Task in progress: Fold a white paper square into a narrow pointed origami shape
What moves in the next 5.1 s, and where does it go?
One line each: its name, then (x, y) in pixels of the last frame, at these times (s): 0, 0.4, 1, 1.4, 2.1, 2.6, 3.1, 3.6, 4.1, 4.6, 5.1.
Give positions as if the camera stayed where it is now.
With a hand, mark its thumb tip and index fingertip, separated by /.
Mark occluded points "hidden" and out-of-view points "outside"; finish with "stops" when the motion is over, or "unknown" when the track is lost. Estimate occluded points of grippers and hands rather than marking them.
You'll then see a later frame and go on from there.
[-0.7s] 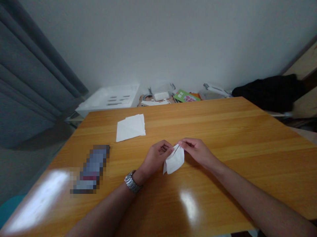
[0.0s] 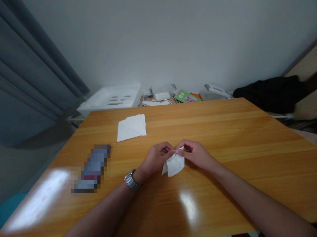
folded white origami paper: (175, 163) (176, 160) (176, 148) (177, 153) (177, 153) (177, 154) (178, 153) (177, 151) (178, 153) (178, 155) (179, 158)
left hand: (177, 151)/(174, 154) (176, 150)/(174, 151) (170, 148)/(169, 144) (173, 151)/(173, 148) (172, 150)/(173, 147) (170, 147)/(172, 145) (171, 147)/(172, 145) (168, 144)/(171, 142) (171, 146)/(170, 146) (172, 148)/(172, 147) (174, 151)/(174, 151)
right hand: (177, 151)/(177, 152) (178, 148)/(178, 150) (181, 142)/(182, 143) (180, 148)/(179, 150) (180, 149)/(180, 151) (179, 149)/(180, 152) (178, 147)/(180, 151) (179, 147)/(180, 150) (179, 147)/(180, 150) (179, 148)/(178, 151) (178, 151)/(176, 153)

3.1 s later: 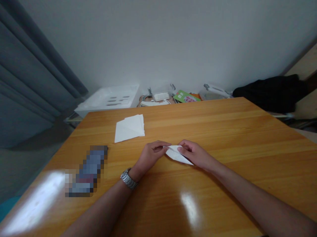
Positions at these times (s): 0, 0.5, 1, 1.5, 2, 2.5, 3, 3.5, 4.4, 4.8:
folded white origami paper: (177, 154) (176, 152) (177, 154) (178, 156) (178, 160) (177, 159) (178, 162) (178, 156) stops
left hand: (169, 148)/(171, 146) (167, 144)/(169, 142) (169, 147)/(169, 147) (171, 149)/(171, 147) (173, 152)/(173, 152) (172, 151)/(172, 151) (173, 152)/(174, 152) (169, 145)/(170, 141) (171, 149)/(172, 147) (171, 150)/(172, 149)
right hand: (177, 148)/(179, 152) (178, 148)/(179, 151) (178, 148)/(179, 151) (178, 149)/(177, 152) (177, 152)/(175, 154) (177, 152)/(176, 154) (176, 155)/(175, 157) (177, 151)/(178, 155) stops

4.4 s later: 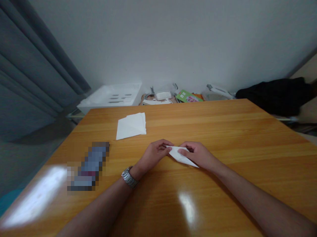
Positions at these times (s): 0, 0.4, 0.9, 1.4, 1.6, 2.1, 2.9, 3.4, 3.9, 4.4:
folded white origami paper: (180, 155) (180, 157) (178, 158) (177, 152) (176, 150) (176, 149) (175, 158) (172, 148) (175, 146) (177, 153)
left hand: (173, 148)/(173, 146) (172, 149)/(174, 148) (173, 150)/(173, 152) (170, 145)/(169, 148) (169, 144)/(168, 146) (169, 144)/(168, 146) (174, 150)/(173, 149) (168, 144)/(165, 144) (171, 147)/(166, 148) (173, 150)/(172, 142)
right hand: (179, 150)/(179, 153) (179, 150)/(180, 155) (179, 151)/(179, 158) (183, 148)/(182, 150) (184, 147)/(182, 148) (186, 145)/(184, 147) (184, 148)/(181, 150) (182, 143)/(177, 143) (180, 147)/(175, 141) (181, 148)/(175, 147)

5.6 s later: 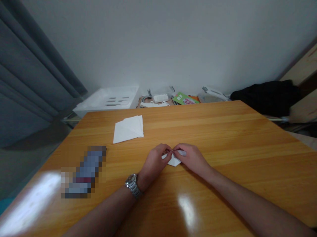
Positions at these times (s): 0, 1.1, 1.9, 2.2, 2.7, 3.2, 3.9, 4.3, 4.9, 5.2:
folded white origami paper: (174, 159) (173, 156) (174, 154) (174, 153) (171, 150) (171, 149) (172, 150) (172, 154) stops
left hand: (171, 153)/(172, 153) (170, 151)/(170, 151) (171, 152)/(172, 148) (172, 154)/(172, 149) (167, 149)/(168, 147) (167, 148)/(167, 144) (170, 151)/(169, 145) (171, 150)/(170, 151) stops
right hand: (174, 152)/(173, 154) (176, 154)/(172, 152) (177, 151)/(174, 148) (178, 152)/(174, 147) (176, 154)/(174, 144) (177, 151)/(175, 143) (180, 144)/(178, 144) stops

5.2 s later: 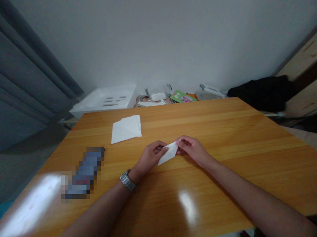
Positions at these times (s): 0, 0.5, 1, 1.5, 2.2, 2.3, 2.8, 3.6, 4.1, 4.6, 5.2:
folded white origami paper: (169, 152) (168, 151) (168, 151) (169, 153) (169, 157) (169, 158) (169, 159) (168, 155) (168, 161) (168, 163) (169, 165)
right hand: (176, 143)/(176, 144) (177, 142)/(176, 144) (177, 143)/(176, 144) (175, 146)/(175, 147) (172, 150)/(173, 151) (172, 150)/(173, 153) (174, 149)/(174, 152) (178, 140)/(176, 144) (174, 147)/(174, 151) (175, 144)/(175, 153) (172, 149)/(173, 155)

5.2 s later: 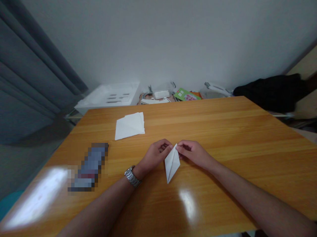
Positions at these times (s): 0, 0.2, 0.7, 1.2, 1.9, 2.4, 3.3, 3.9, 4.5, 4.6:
folded white origami paper: (172, 163) (174, 167) (181, 159) (182, 159) (183, 159) (182, 156) stops
left hand: (174, 147)/(172, 150) (174, 147)/(173, 149) (172, 145)/(169, 146) (173, 147)/(172, 147) (172, 147)/(171, 150) (172, 146)/(170, 150) (173, 149)/(172, 146) (173, 148)/(171, 147) (170, 144)/(171, 144) (168, 142)/(170, 142)
right hand: (176, 147)/(177, 153) (175, 150)/(175, 155) (175, 149)/(176, 154) (175, 149)/(176, 153) (176, 149)/(176, 152) (175, 149)/(175, 152) (175, 152)/(176, 154) stops

